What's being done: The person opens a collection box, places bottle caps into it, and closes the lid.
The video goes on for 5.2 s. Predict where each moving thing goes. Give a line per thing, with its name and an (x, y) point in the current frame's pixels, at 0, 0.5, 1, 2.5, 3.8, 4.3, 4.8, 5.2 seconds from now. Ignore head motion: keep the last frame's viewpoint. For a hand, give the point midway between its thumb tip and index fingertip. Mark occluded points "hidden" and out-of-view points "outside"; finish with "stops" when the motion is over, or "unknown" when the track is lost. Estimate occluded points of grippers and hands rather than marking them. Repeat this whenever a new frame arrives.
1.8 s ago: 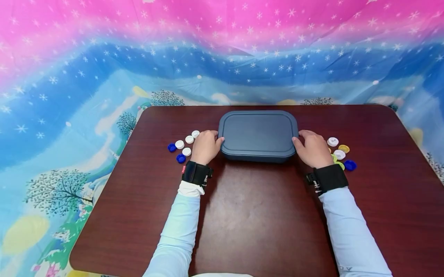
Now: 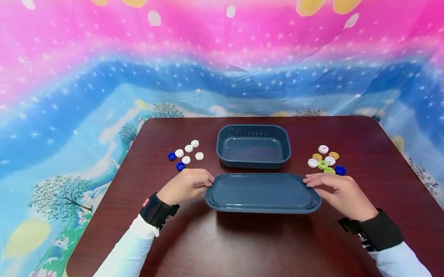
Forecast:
dark blue-gray box lid: (263, 193) (258, 203) (257, 206) stops
white bottle cap: (323, 149) (323, 149) (323, 149) (323, 149) (320, 144) (291, 124) (242, 133) (229, 140)
left hand: (211, 189) (212, 196) (219, 197) (216, 148) (219, 150) stops
right hand: (311, 191) (300, 201) (295, 202) (322, 159) (319, 144) (288, 124) (242, 135) (231, 142)

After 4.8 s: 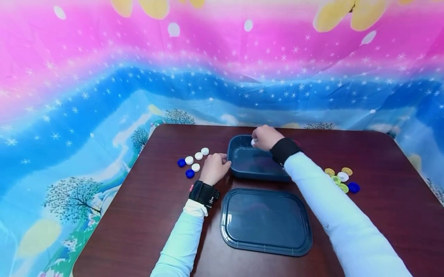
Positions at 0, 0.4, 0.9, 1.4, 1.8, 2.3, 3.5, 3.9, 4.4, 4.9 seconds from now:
white bottle cap: (254, 142) (240, 149) (237, 153) stops
yellow bottle cap: (347, 171) (347, 171) (347, 171) (347, 171) (347, 171) (347, 171) (347, 171) (349, 168) (353, 163) (327, 138)
right hand: (254, 144) (242, 151) (237, 153) (237, 154) (250, 147) (310, 135) (345, 171) (346, 171) (350, 165) (323, 141)

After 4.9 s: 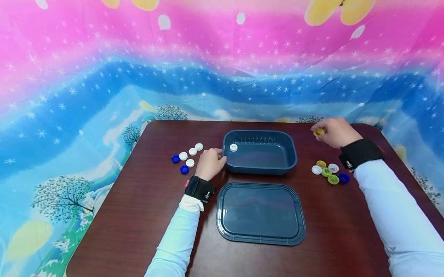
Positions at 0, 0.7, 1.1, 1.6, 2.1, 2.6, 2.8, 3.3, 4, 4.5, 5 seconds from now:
yellow bottle cap: (319, 132) (268, 123) (251, 134) (241, 143) stops
right hand: (315, 135) (265, 127) (249, 137) (240, 147) (241, 150) (240, 151) (240, 152) (244, 146) (275, 129) (314, 149) (324, 163)

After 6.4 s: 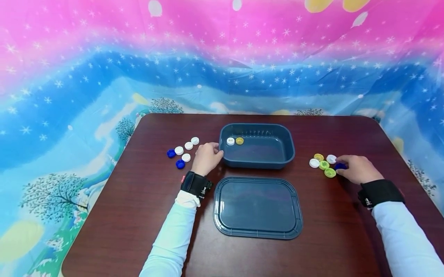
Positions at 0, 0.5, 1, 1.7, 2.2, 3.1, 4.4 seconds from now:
blue bottle cap: (341, 167) (335, 153) (298, 132) (258, 132) (248, 139) stops
right hand: (337, 167) (332, 153) (295, 133) (255, 134) (246, 140) (245, 141) (282, 126)

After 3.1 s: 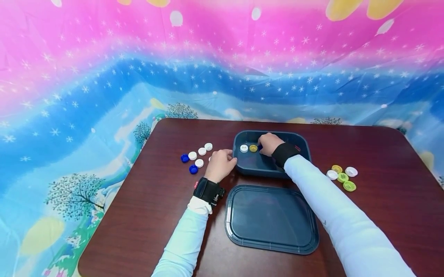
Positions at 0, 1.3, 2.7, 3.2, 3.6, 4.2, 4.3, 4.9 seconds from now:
white bottle cap: (351, 172) hidden (352, 170) (352, 170) (355, 169) (350, 152) (345, 147) (308, 136)
right hand: (259, 149) (299, 134) (349, 170) (349, 170) (353, 169) (347, 150) (342, 146) (305, 136)

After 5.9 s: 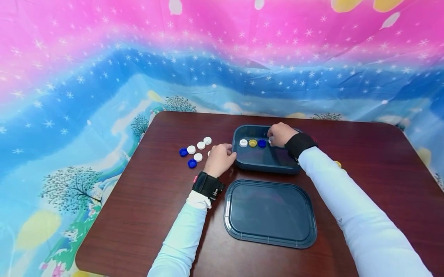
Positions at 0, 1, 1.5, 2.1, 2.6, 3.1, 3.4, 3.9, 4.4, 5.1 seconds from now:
right hand: (270, 140) (269, 145) (268, 144) (273, 139) (309, 128) (345, 154) (350, 169) (347, 177) (346, 180) (350, 178)

